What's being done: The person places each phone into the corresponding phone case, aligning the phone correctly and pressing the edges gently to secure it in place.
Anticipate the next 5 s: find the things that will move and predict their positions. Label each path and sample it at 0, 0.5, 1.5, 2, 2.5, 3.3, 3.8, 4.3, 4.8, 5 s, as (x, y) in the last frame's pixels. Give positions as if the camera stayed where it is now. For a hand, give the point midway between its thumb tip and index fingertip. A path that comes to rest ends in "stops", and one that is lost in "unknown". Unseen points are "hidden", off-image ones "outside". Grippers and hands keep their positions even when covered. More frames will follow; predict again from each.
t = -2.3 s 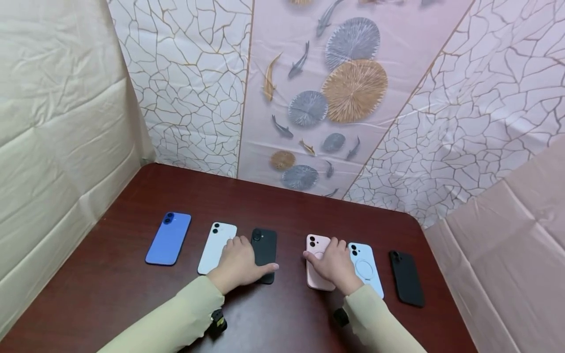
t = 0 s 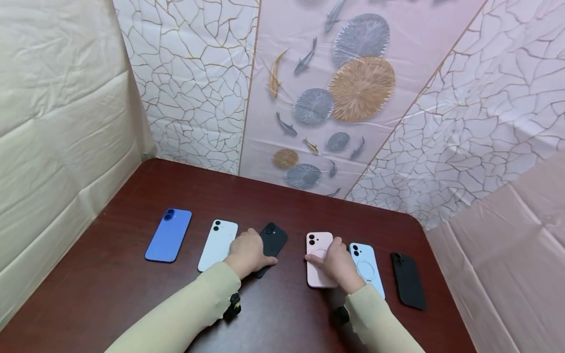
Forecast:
pink phone case: (320, 259) (320, 259) (317, 253) (303, 247) (295, 248) (286, 251) (283, 252) stops
left hand: (270, 247) (269, 246) (266, 248) (268, 244) (272, 244) (274, 242) (274, 244) (283, 248) stops
right hand: (326, 250) (336, 244) (331, 235) (318, 228) (309, 231) (303, 236) (299, 236) (297, 238) stops

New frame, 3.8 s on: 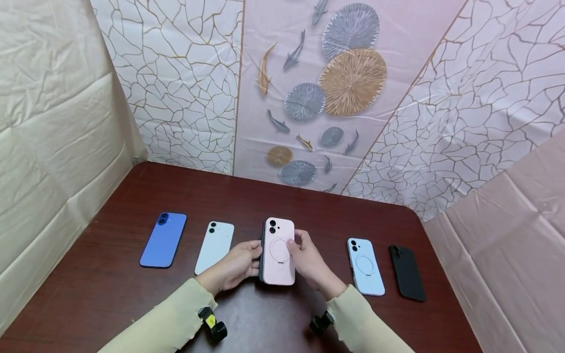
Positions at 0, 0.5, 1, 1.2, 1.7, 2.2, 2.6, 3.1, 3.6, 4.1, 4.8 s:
pink phone case: (279, 251) (276, 252) (275, 253) (276, 253) (277, 259) (279, 263) (280, 262) (280, 264) (281, 260) (277, 264) (274, 264)
left hand: (271, 244) (279, 248) (277, 251) (278, 251) (279, 255) (282, 260) (282, 264) (282, 266) (282, 262) (276, 237) (272, 238)

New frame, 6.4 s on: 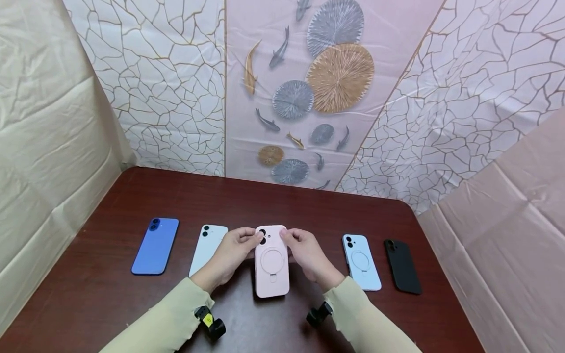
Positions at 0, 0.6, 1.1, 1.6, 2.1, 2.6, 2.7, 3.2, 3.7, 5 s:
pink phone case: (272, 261) (277, 248) (279, 247) (276, 248) (276, 248) (275, 252) (274, 251) (270, 245) stops
left hand: (269, 234) (274, 249) (274, 254) (271, 255) (272, 250) (271, 248) (270, 248) (266, 242) stops
right hand: (285, 233) (295, 223) (296, 222) (295, 223) (294, 223) (291, 226) (291, 226) (286, 234) (282, 251) (283, 248)

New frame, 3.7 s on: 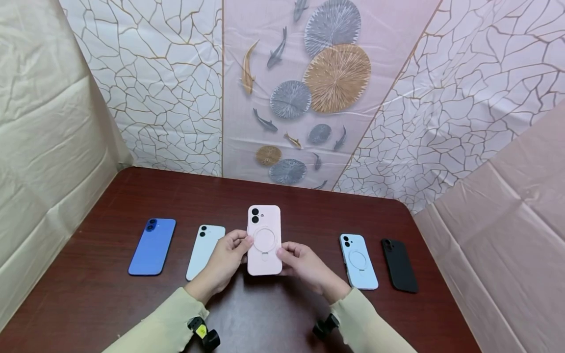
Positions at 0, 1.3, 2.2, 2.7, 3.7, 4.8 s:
pink phone case: (264, 240) (265, 242) (275, 235) (274, 234) (268, 241) (266, 253)
left hand: (260, 238) (261, 239) (272, 255) (270, 256) (265, 253) (266, 248)
right hand: (280, 251) (281, 247) (290, 238) (289, 237) (284, 242) (282, 248)

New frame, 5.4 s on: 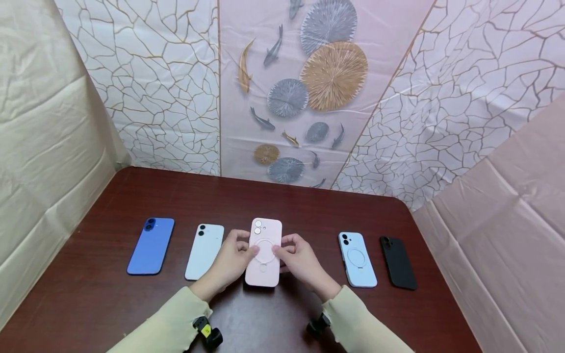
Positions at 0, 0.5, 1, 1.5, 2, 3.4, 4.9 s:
left hand: (261, 241) (260, 249) (260, 252) (261, 252) (260, 251) (230, 237) (213, 249)
right hand: (281, 244) (280, 250) (279, 252) (280, 254) (280, 254) (326, 241) (360, 249)

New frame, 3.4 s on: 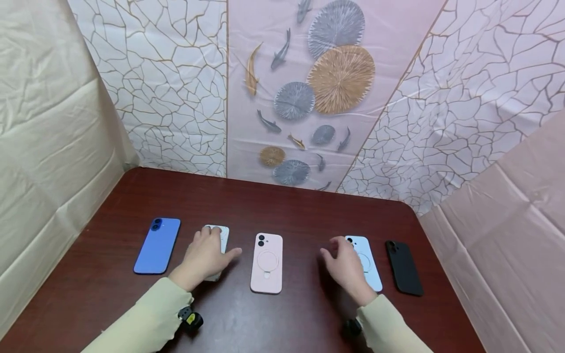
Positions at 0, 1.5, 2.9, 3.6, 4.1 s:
white phone: (220, 241) (220, 241) (211, 250) (207, 252) (206, 253)
left hand: (235, 239) (218, 250) (213, 252) (205, 244) (210, 242)
right hand: (330, 244) (365, 253) (364, 251) (372, 243) (369, 243)

